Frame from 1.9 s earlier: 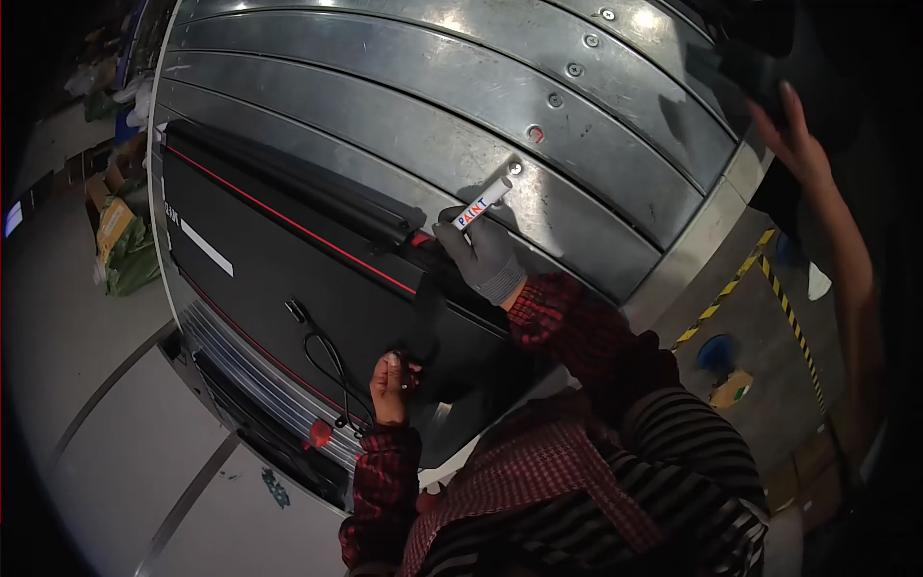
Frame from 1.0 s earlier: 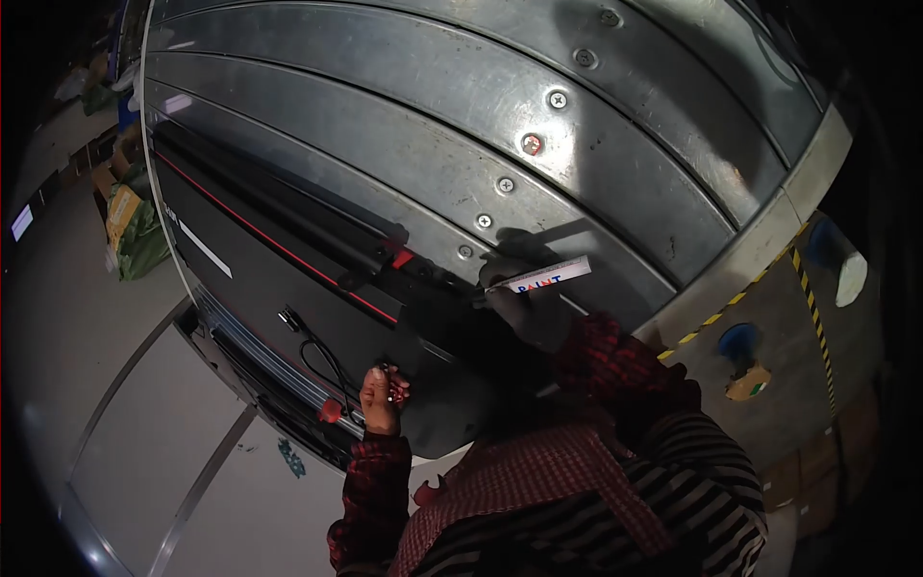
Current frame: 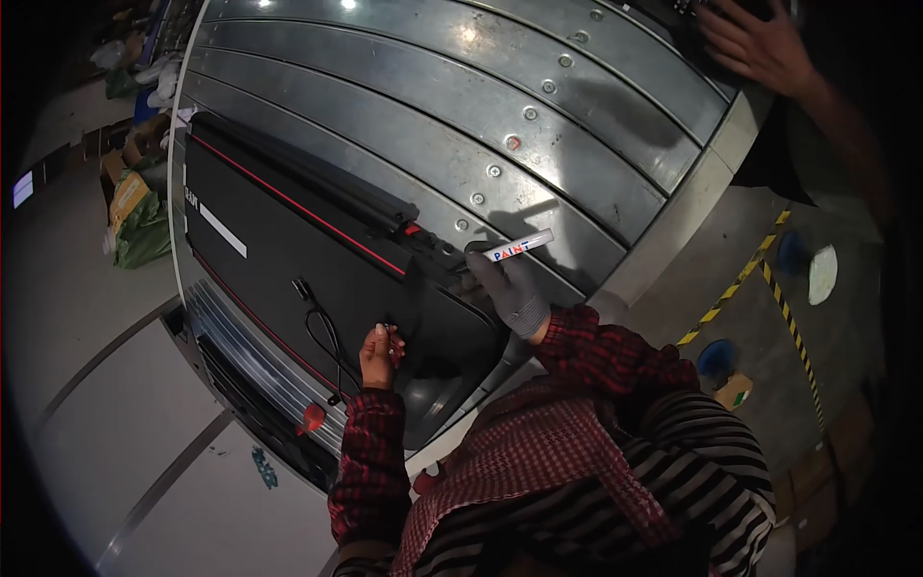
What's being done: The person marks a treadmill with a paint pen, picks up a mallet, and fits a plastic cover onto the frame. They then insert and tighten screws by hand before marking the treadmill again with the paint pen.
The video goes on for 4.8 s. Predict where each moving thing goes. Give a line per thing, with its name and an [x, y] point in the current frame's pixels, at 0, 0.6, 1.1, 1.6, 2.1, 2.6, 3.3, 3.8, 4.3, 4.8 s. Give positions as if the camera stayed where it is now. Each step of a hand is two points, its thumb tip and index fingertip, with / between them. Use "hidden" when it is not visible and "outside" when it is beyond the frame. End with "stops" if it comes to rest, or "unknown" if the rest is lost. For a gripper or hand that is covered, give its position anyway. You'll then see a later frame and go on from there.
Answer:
white paint marker pen: [513, 248] [390, 182] [381, 187] [372, 205] [379, 291] [376, 464] [390, 483] [440, 481] [543, 505] hidden
red rubber mallet: [313, 420] [313, 420] [313, 420] [313, 420] [313, 420] [313, 420] [324, 436] [348, 427] [408, 465] [606, 499]
red knob screw: [395, 346] [394, 346] [393, 349] [393, 349] [379, 384] [386, 478] hidden hidden hidden [591, 520]
left hand: [378, 326]/[394, 329] [377, 329]/[394, 331] [377, 332]/[393, 332] [375, 332]/[392, 332] [357, 369]/[377, 363] [371, 473]/[386, 466] [335, 440]/[331, 447] [377, 421]/[383, 425] [437, 463]/[439, 463] [602, 506]/[601, 505]
right hand: [476, 259]/[466, 264] [362, 210]/[375, 221] [356, 218]/[374, 225] [353, 230]/[368, 225] [364, 322]/[369, 302] [373, 471]/[372, 459] [390, 486]/[392, 479] [456, 492]/[453, 483] [550, 512]/[545, 502] [660, 529]/[657, 517]

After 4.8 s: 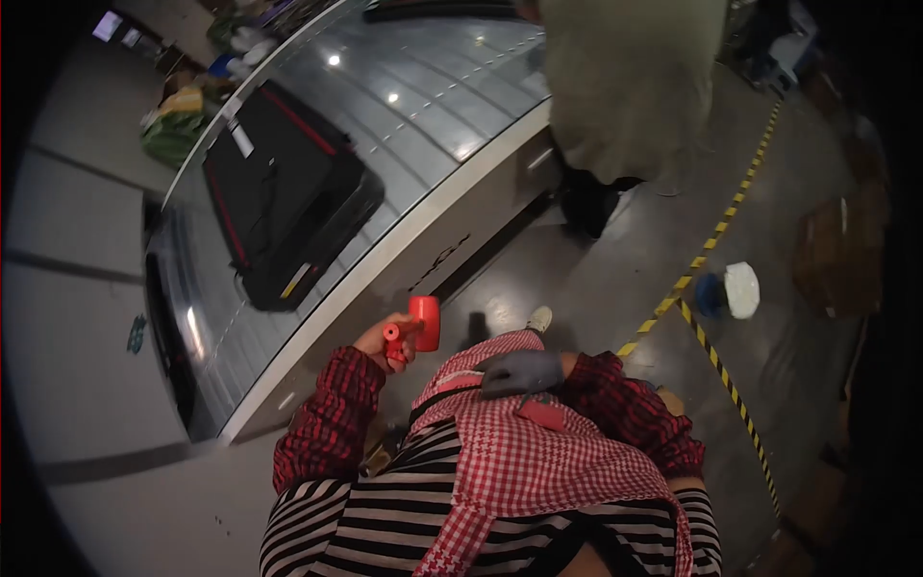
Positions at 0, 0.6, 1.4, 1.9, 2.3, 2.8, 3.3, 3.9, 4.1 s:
red rubber mallet: [414, 327] [754, 166] [782, 117] [753, 30] outside outside stops
red knob screw: [392, 351] [740, 191] [761, 99] [669, 9] outside outside outside hidden hidden
left hand: [404, 313]/[406, 328] [763, 182]/[754, 194] [768, 95]/[766, 101] [664, 1]/[666, 3] outside outside outside outside outside
right hand: [486, 391]/[485, 391] [714, 221]/[702, 222] [781, 117]/[780, 121] [756, 34]/[755, 37] outside outside outside outside outside

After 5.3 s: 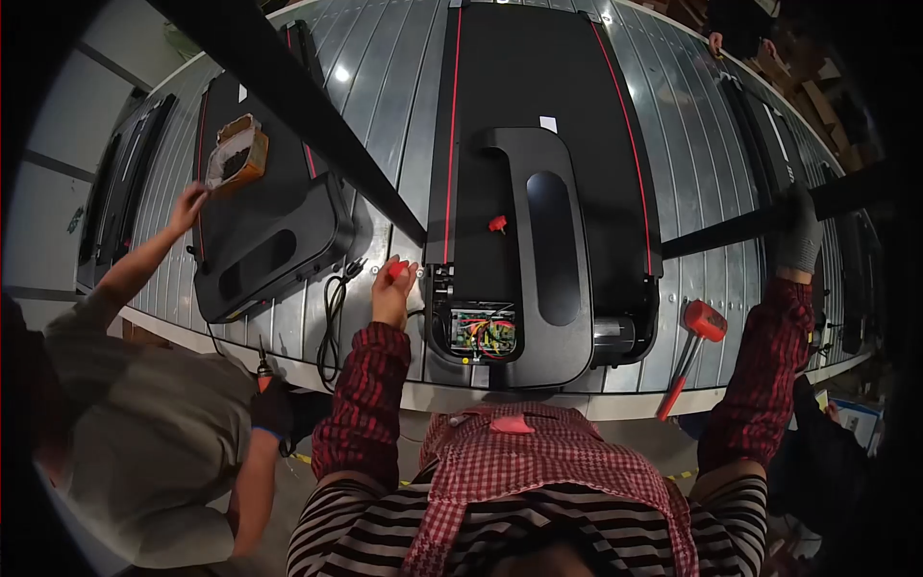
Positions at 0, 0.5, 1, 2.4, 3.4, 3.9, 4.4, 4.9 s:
black U-shaped treadmill handlebar: [786, 213] [789, 216] [797, 245] stops
red knob screw: [397, 270] [411, 272] [412, 271] [413, 262] [406, 269] [398, 261] [396, 262] hidden
red knob screw: [498, 224] [498, 224] [498, 224] hidden [672, 266] [667, 270] [661, 272] [657, 273]
left hand: [410, 266]/[407, 258] [403, 251]/[402, 266] [409, 250]/[420, 258] [404, 248]/[410, 256] [406, 259]/[416, 255] [399, 257]/[393, 246] [405, 240]/[407, 239] [407, 240]/[408, 242]
right hand: [796, 186]/[789, 186] [798, 191]/[794, 191] [524, 218]/[533, 185] [493, 242]/[491, 231] [670, 263]/[670, 261] [667, 275]/[660, 267] [665, 267]/[660, 287] [667, 267]/[665, 268]

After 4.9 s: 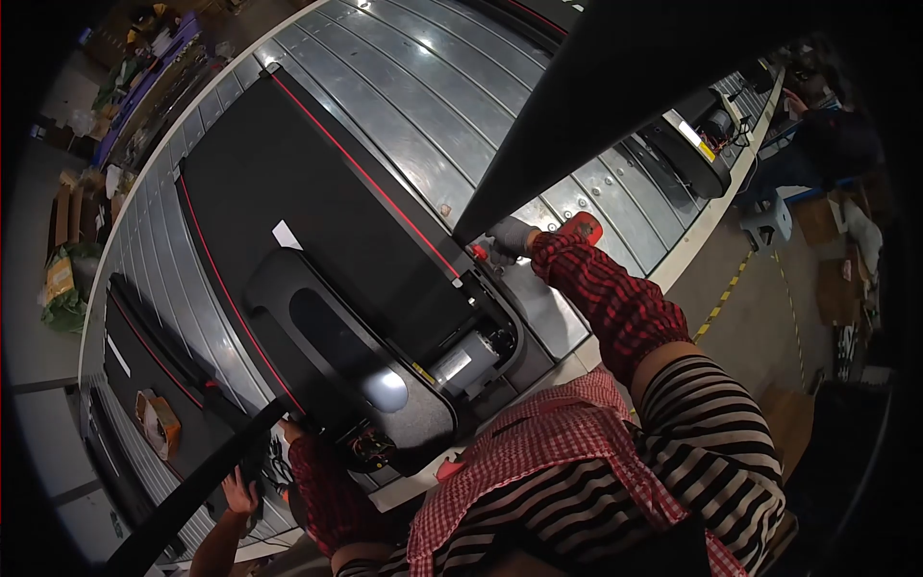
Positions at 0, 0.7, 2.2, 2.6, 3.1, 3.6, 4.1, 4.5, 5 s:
black U-shaped treadmill handlebar: [591, 94] [591, 94] [591, 94] [591, 94] [591, 94] [591, 94] [591, 94] [516, 62] [342, 52]
red knob screw: hidden hidden [480, 405] [544, 377] [548, 370] [556, 369] [548, 363] [544, 347] [510, 373]
red knob screw: [479, 252] [479, 253] [477, 247] [483, 251] [477, 263] [485, 253] [489, 228] hidden hidden
left hand: [282, 404]/[288, 400] [278, 413]/[285, 412] [445, 391]/[464, 400] [529, 351]/[539, 350] [534, 353]/[543, 353] [545, 349]/[552, 348] [533, 339]/[542, 339] [527, 319]/[541, 330] [499, 344]/[517, 362]
right hand: [483, 239]/[487, 236] [482, 237]/[480, 236] [482, 254]/[475, 253] [499, 241]/[491, 236] [482, 242]/[475, 247] [480, 255]/[478, 252] [484, 243]/[478, 238] [513, 181]/[511, 129] [308, 51]/[325, 33]

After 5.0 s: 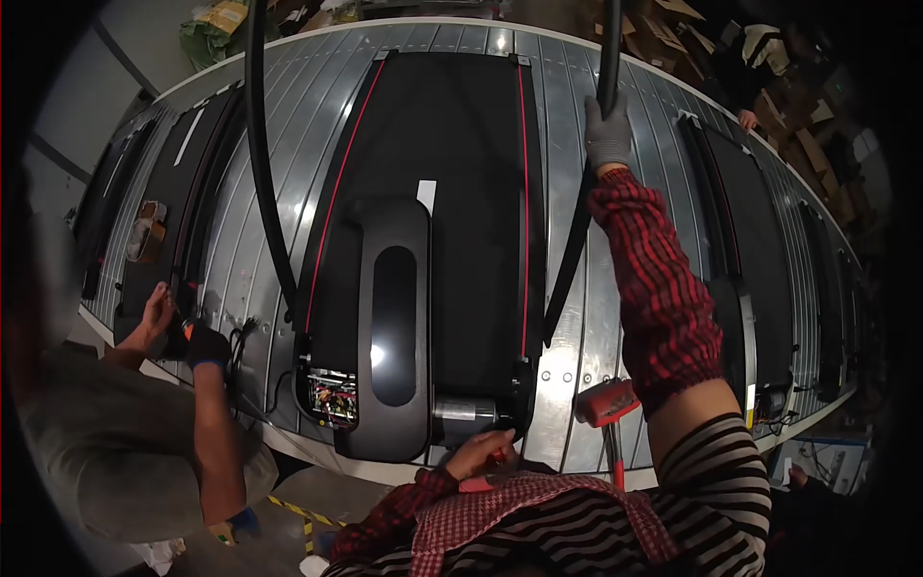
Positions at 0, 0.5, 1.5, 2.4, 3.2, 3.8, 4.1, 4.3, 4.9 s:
red rubber mallet: [610, 428] [610, 428] [614, 438] outside [215, 528] [131, 437] [92, 376] [71, 314] [81, 214]
black U-shaped treadmill handlebar: [603, 123] [550, 172] [522, 115] stops
red knob screw: [498, 456] hidden hidden hidden outside [158, 504] [137, 459] [125, 427] [104, 324]
left hand: [510, 431]/[508, 453] [525, 426]/[522, 441] [517, 570]/[513, 576] outside outside [151, 492]/[156, 498] [111, 425]/[114, 431] [106, 388]/[108, 395] [105, 312]/[107, 319]
right hand: [590, 103]/[610, 99] [549, 172]/[563, 169] [612, 465]/[620, 463] outside [247, 547]/[252, 541] [148, 463]/[154, 462] [103, 412]/[107, 410] [77, 353]/[81, 352] [78, 250]/[82, 248]

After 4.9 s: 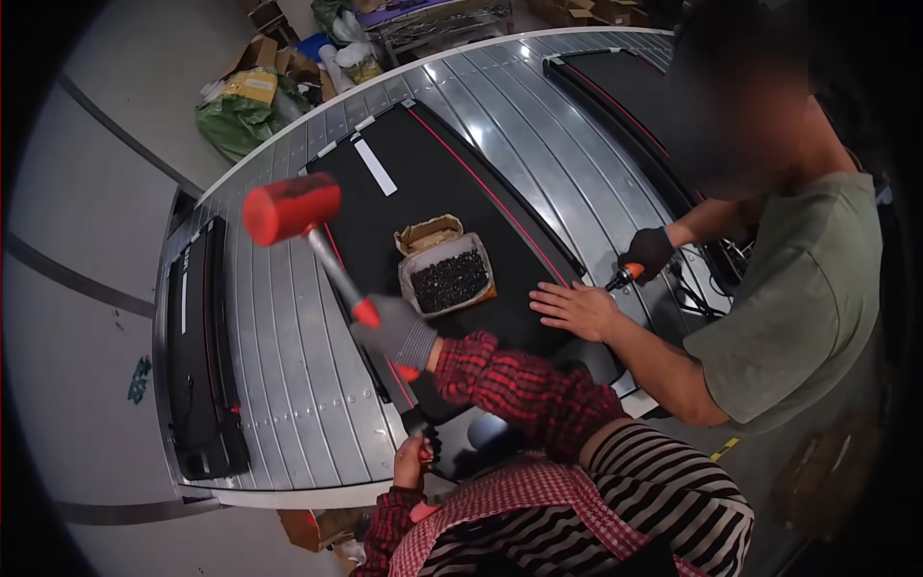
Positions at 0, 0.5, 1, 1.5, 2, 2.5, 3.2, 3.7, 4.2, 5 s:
red rubber mallet: [320, 252] [538, 144] [544, 150] stops
black U-shaped treadmill handlebar: [512, 180] [512, 180] [512, 180] [467, 148] [498, 87] [657, 127] [263, 447] [284, 444] [231, 466] [124, 482]
red knob screw: [425, 453] [421, 335] [424, 338] [426, 360] [428, 383] [431, 407] [407, 413] [398, 410] stops
left hand: [417, 433]/[426, 441] [431, 330]/[424, 332] [433, 333]/[426, 335] [441, 333]/[429, 331] [440, 325]/[431, 324] [439, 410]/[433, 398] [395, 403]/[404, 401] [397, 407]/[399, 402] [388, 410]/[388, 405] [392, 408]/[393, 407]
right hand: [358, 323]/[365, 315] [539, 172]/[549, 174] [441, 74]/[442, 61] [444, 143]/[458, 160] [470, 91]/[483, 95] [636, 114]/[632, 117] [158, 490]/[149, 438] [150, 516]/[146, 512] [157, 500]/[151, 487] [162, 503]/[152, 491]

